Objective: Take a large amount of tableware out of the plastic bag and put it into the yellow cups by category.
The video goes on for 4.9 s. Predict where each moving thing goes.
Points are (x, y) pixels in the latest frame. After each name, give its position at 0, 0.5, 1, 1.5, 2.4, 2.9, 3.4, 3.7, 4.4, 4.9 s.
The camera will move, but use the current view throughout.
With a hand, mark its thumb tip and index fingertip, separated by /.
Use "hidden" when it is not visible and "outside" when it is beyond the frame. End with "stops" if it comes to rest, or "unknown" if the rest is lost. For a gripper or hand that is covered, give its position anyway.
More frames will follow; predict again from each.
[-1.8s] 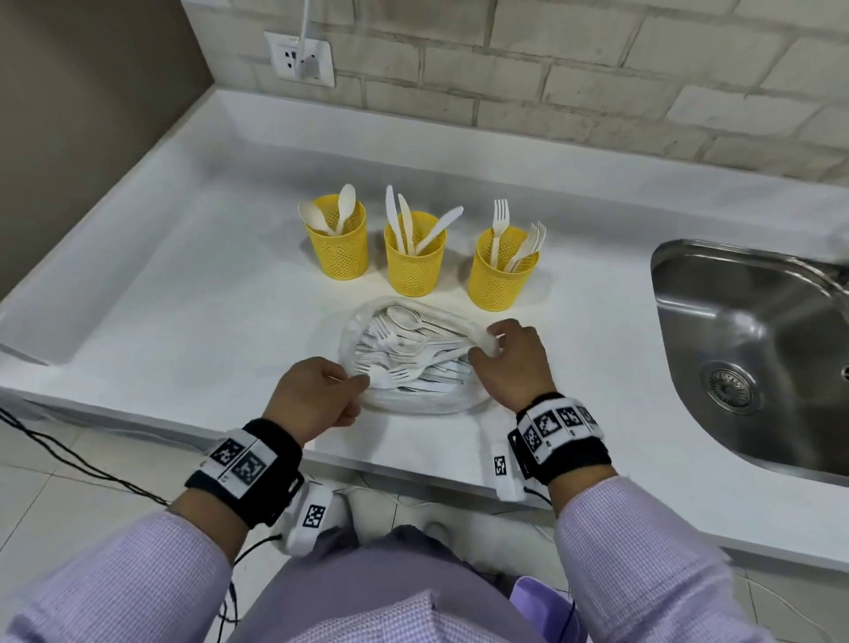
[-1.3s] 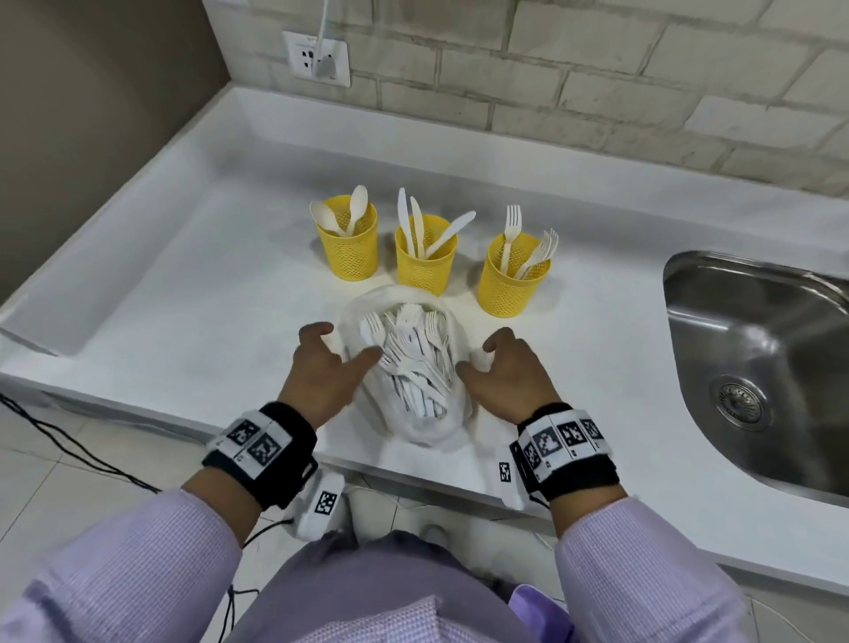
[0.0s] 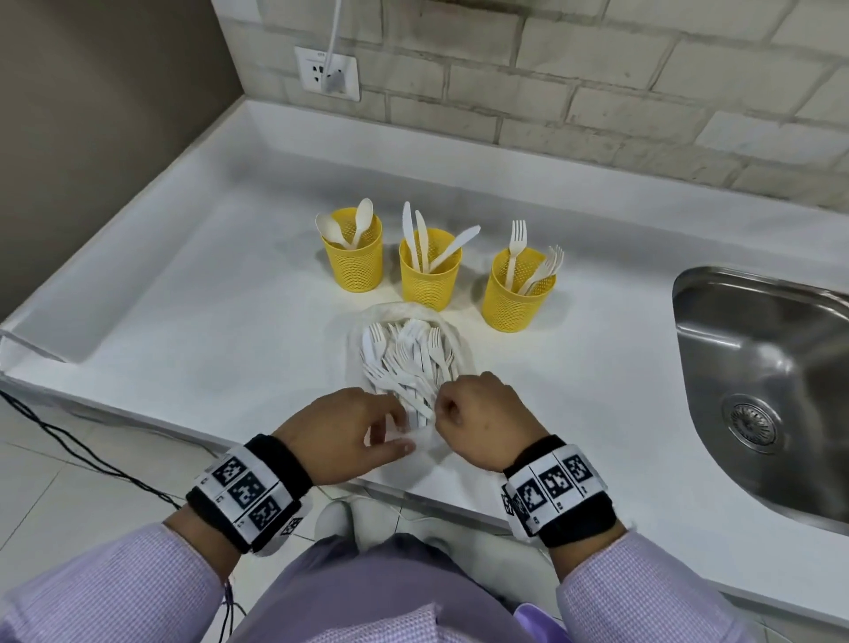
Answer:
left hand: (410, 439)/(402, 428) (387, 388)/(392, 385) (413, 400)/(411, 370) (403, 387)/(381, 387) (415, 378)/(382, 360) (408, 378)/(388, 357) (405, 376)/(401, 382) (406, 351)/(409, 361) (419, 345)/(418, 365) (423, 377)/(425, 364)
right hand: (442, 411)/(442, 418) (397, 385)/(422, 367) (409, 363)/(420, 373) (455, 394)/(460, 413) (436, 361)/(451, 392) (427, 360)/(441, 380) (421, 372)/(436, 383) (433, 361)/(451, 369) (419, 357)/(437, 366) (421, 358)/(422, 378)

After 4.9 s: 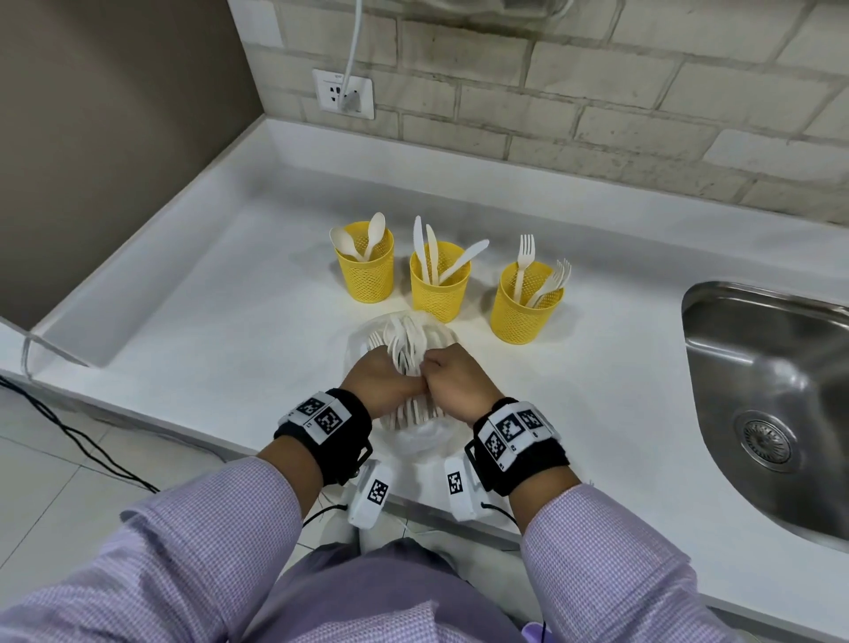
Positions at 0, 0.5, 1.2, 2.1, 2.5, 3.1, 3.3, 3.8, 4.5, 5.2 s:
bunch of white plastic forks and spoons: (406, 361) (378, 351) (331, 365) (337, 345) (339, 344) (337, 351) (336, 353) (341, 349) (324, 312) (369, 330)
left hand: (431, 387)/(433, 374) (394, 365)/(403, 362) (368, 369)/(354, 372) (356, 364)/(351, 364) (362, 366)/(362, 363) (355, 374)/(341, 382) (353, 376)/(343, 380) (358, 376)/(351, 379) (358, 325)/(346, 329) (407, 320)/(402, 332)
right hand: (429, 368)/(430, 388) (437, 362)/(421, 361) (388, 380)/(411, 372) (383, 376)/(390, 372) (387, 370)/(399, 357) (414, 376)/(420, 363) (416, 380)/(421, 365) (409, 379)/(414, 374) (416, 392)/(415, 381) (426, 344)/(428, 349)

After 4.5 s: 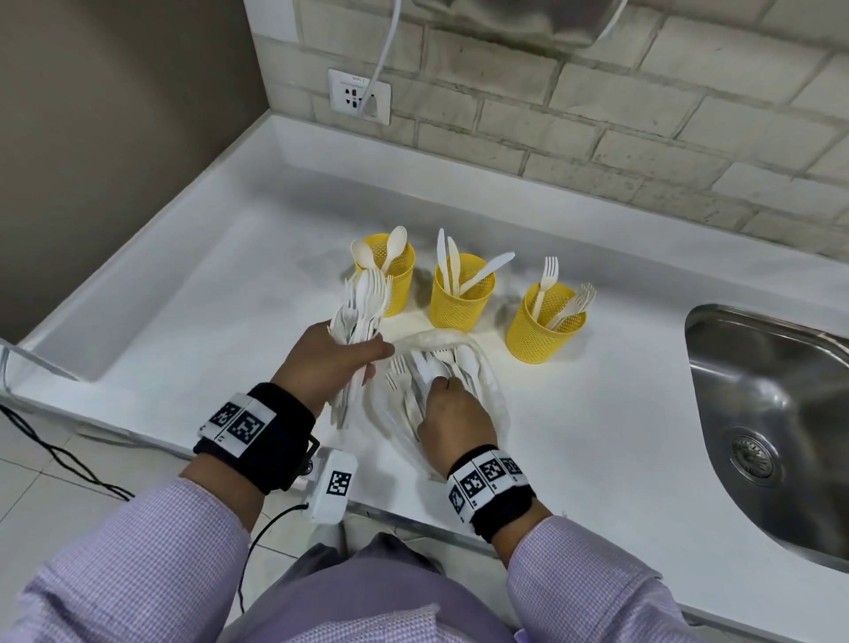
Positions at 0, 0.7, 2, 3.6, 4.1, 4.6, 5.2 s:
bunch of white plastic forks and spoons: (356, 334) (401, 354) (463, 310) (518, 303) (493, 316) (438, 269) (434, 244)
bunch of white plastic knives: hidden (464, 358) (494, 306) (586, 292) (560, 309) (488, 258) (481, 228)
left hand: (391, 348)/(377, 352) (443, 346)/(433, 356) (517, 342)/(471, 305) (563, 355)/(560, 324) (481, 345)/(508, 292) (467, 289)/(469, 276) (469, 278)/(472, 268)
right hand: (439, 414)/(436, 402) (459, 370)/(457, 373) (462, 367)/(458, 328) (532, 312)/(502, 296) (536, 295)/(533, 260) (484, 283)/(474, 217) (486, 228)/(492, 209)

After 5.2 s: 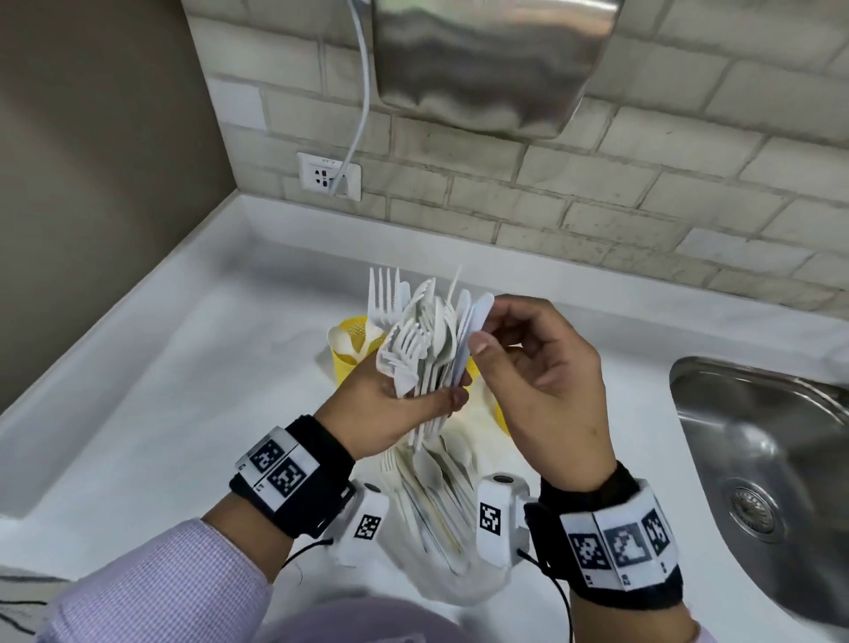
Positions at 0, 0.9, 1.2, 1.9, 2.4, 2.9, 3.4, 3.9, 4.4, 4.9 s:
bunch of white plastic forks and spoons: (419, 347) (408, 339) (413, 317) (393, 312) (386, 308) (380, 321) (372, 324) (373, 323) (364, 326) (361, 325)
bunch of white plastic knives: (470, 334) (611, 301) (524, 331) (515, 312) (500, 323) (466, 311) (554, 263) (488, 298) (480, 310) (475, 312)
left hand: (461, 387)/(461, 369) (444, 377)/(455, 360) (453, 362)/(461, 369) (425, 347)/(434, 340) (425, 345)/(433, 351) (413, 361)/(424, 341) (405, 359)/(405, 352) (412, 363)/(410, 353) (407, 363)/(407, 358) (407, 361)/(412, 343)
right hand: (477, 340)/(482, 318) (660, 248)/(651, 251) (521, 278)/(498, 289) (498, 266)/(476, 263) (520, 280)/(485, 260) (477, 247)/(458, 289) (591, 195)/(561, 201) (438, 287)/(431, 293) (423, 305)/(425, 309) (419, 309)/(414, 326)

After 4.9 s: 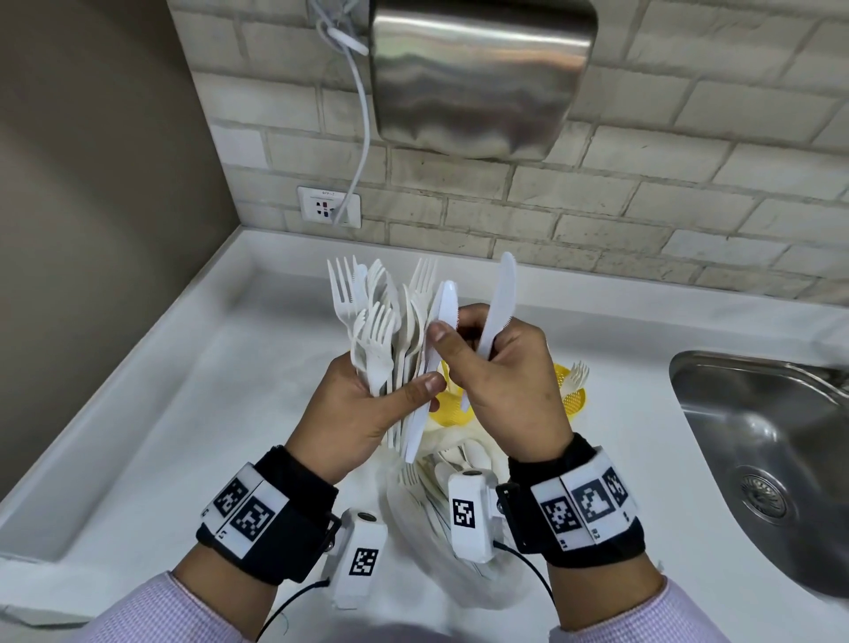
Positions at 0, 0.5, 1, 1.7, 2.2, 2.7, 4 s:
bunch of white plastic forks and spoons: (387, 345) (391, 341) (393, 333) (394, 335) (383, 342) (421, 371) (384, 355)
bunch of white plastic knives: (492, 325) (503, 320) (474, 319) (551, 296) (533, 304) (546, 309) (526, 296)
left hand: (432, 374)/(435, 358) (435, 373)/(439, 344) (434, 360)/(434, 332) (438, 370)/(437, 360) (424, 369)/(417, 352) (413, 378)/(428, 367) (427, 421)/(410, 374)
right hand: (440, 326)/(438, 342) (459, 311)/(463, 333) (443, 301)/(432, 335) (509, 264)/(492, 284) (472, 303)/(477, 300) (529, 280)/(511, 299) (432, 322)/(438, 348)

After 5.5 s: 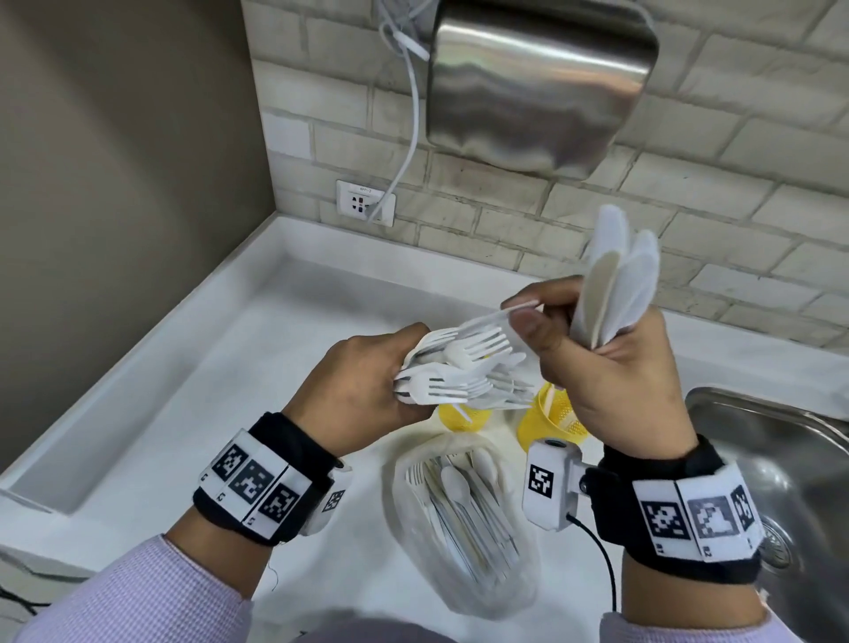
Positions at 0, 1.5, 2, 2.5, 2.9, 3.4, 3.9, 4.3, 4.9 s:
bunch of white plastic forks and spoons: (458, 369) (421, 359) (420, 357) (431, 338) (427, 338) (408, 331) (423, 338) (421, 336) (446, 333)
bunch of white plastic knives: (608, 302) (633, 331) (629, 328) (576, 314) (561, 320) (555, 316) (533, 323) (526, 321) (542, 316)
left hand: (434, 402)/(426, 365) (474, 396)/(495, 379) (435, 351)/(454, 320) (466, 370)/(460, 382) (471, 369)/(466, 369) (449, 345)/(447, 366) (458, 366)/(463, 363) (456, 372)/(462, 362) (441, 374)/(446, 381)
right hand: (522, 310)/(521, 307) (614, 281)/(593, 298) (521, 348)/(514, 338) (504, 323)/(499, 298) (496, 328)/(503, 297) (494, 320)/(495, 316) (471, 338)/(483, 351) (467, 338)/(484, 365) (462, 332)/(482, 358)

